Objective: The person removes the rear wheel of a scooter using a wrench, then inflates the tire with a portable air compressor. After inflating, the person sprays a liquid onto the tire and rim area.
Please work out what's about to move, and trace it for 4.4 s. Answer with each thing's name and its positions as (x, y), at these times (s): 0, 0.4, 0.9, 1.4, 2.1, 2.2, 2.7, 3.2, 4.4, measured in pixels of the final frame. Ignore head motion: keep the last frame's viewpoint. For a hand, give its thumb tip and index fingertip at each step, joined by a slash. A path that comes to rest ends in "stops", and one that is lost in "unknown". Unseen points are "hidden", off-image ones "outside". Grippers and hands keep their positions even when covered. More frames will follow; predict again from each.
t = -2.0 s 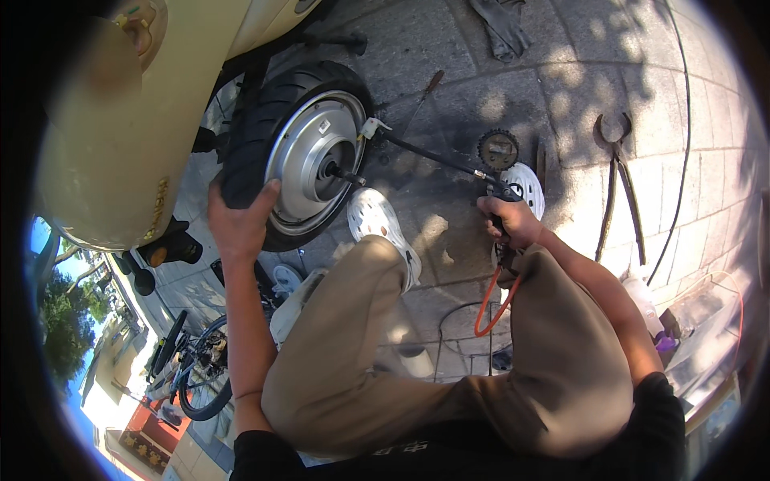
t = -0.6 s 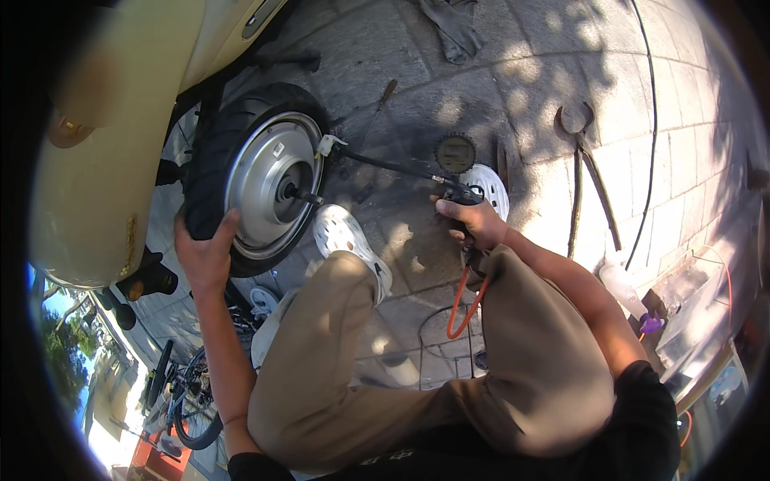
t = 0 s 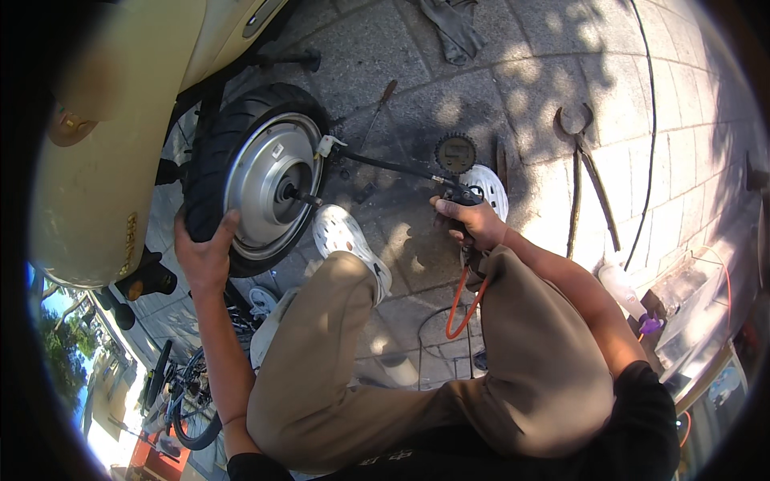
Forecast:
tire inflator gun with gauge and hose: (460, 192) (458, 192) (456, 195) (455, 197) (456, 195) (456, 195) (454, 198) (474, 180) (543, 368)
left hand: (231, 212)/(195, 202) (225, 210)/(189, 202) (210, 207)/(183, 203) (211, 228)/(176, 221) (336, 149)/(349, 152) (332, 150)/(343, 152) (334, 143)/(337, 151) (359, 92)/(377, 98) unknown
right hand: (439, 203)/(434, 205) (437, 205)/(438, 212) (435, 209)/(447, 220) (434, 208)/(433, 210) (434, 205)/(433, 210) (434, 206)/(433, 210) (434, 209)/(430, 211) (454, 187)/(449, 185) (548, 378)/(556, 365)

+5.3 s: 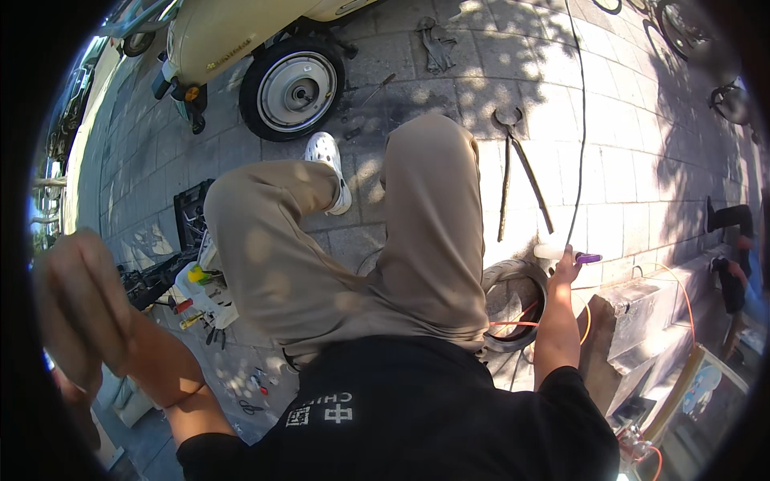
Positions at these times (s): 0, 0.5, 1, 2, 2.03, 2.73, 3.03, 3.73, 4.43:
scooter wheel with black tire and silver hub: (292, 90) (292, 90) (297, 94) (296, 93) (295, 95) (308, 83) stops
white spray bottle with purple nozzle: (559, 253) (540, 166) (431, 93) (414, 100) (410, 98) (359, 102) (357, 103) (356, 106) (364, 102)
left hand: (109, 424)/(60, 309) (300, 55)/(289, 48) (332, 63)/(324, 46) (283, 92)/(277, 64) (282, 93)/(276, 63) (301, 81)/(283, 57) stops
right hand: (566, 243)/(574, 252) (539, 163)/(544, 160) (433, 102)/(443, 92) (402, 109)/(405, 93) (399, 107)/(402, 91) (334, 100)/(338, 96) (336, 98)/(344, 100) (339, 103)/(345, 100) (349, 98)/(357, 92)

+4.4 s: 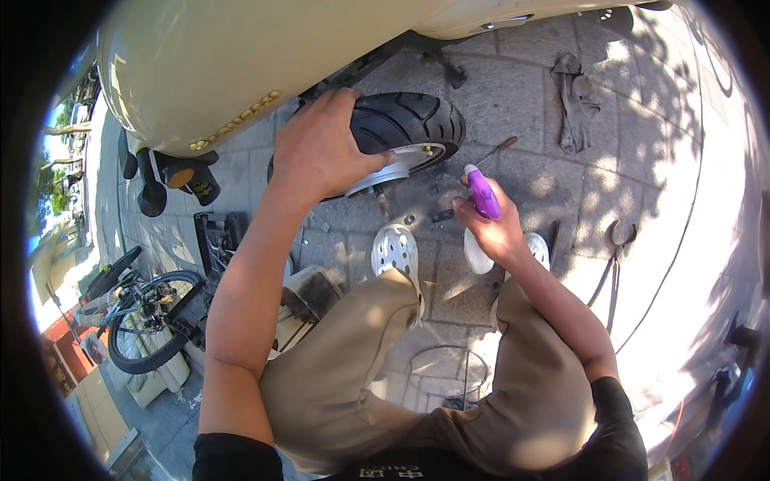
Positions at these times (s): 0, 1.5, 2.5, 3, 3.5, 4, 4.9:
scooter wheel with black tire and silver hub: (383, 144) (367, 132) (409, 140) (406, 138) (407, 140) (402, 140) (381, 137)
white spray bottle with purple nozzle: (480, 228) (483, 152) (505, 196) (527, 190) (534, 203) (532, 192) (541, 195)
left hand: (379, 154)/(352, 95) (312, 188)/(312, 169) (349, 151)/(328, 157) (346, 159)/(333, 151) (346, 160)/(331, 151) (336, 158)/(328, 152) (314, 154)/(309, 151)
right hand: (455, 203)/(464, 185) (453, 103)/(455, 86) (502, 134)/(505, 144) (491, 177)/(504, 169) (496, 179)/(504, 174) (497, 184)/(501, 167) (493, 197)/(493, 179)

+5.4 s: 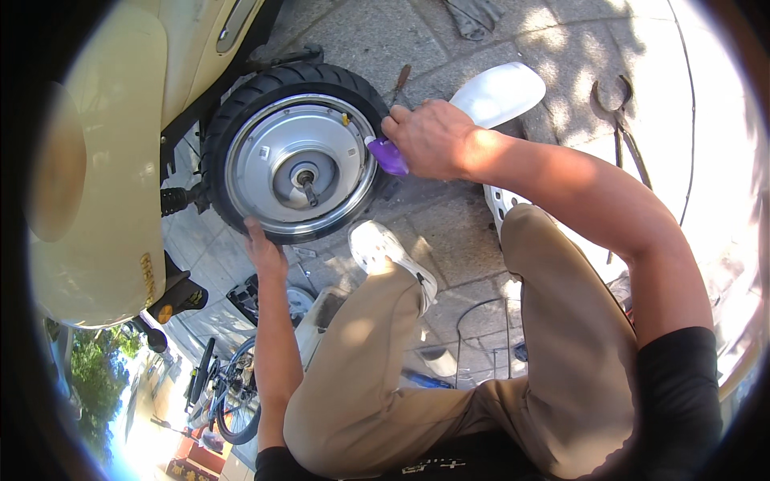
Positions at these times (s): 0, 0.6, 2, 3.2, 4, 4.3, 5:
scooter wheel with black tire and silver hub: (298, 155) (302, 154) (300, 150) (301, 156) (295, 169) (293, 171) (294, 181)
white spray bottle with purple nozzle: (472, 108) (420, 98) (389, 66) (432, 124) (426, 163) (431, 167) (451, 195)
left hand: (247, 220)/(254, 207) (282, 227)/(278, 215) (298, 223)/(296, 201) (288, 228)/(280, 212) (240, 211)/(244, 208) (239, 210)/(240, 207) (229, 202)/(235, 199)
right hand: (407, 148)/(401, 131) (405, 111)/(412, 90) (317, 59)/(330, 32) (368, 74)/(385, 80) (374, 111)/(386, 114) (377, 130)/(396, 135) (365, 174)/(377, 141)

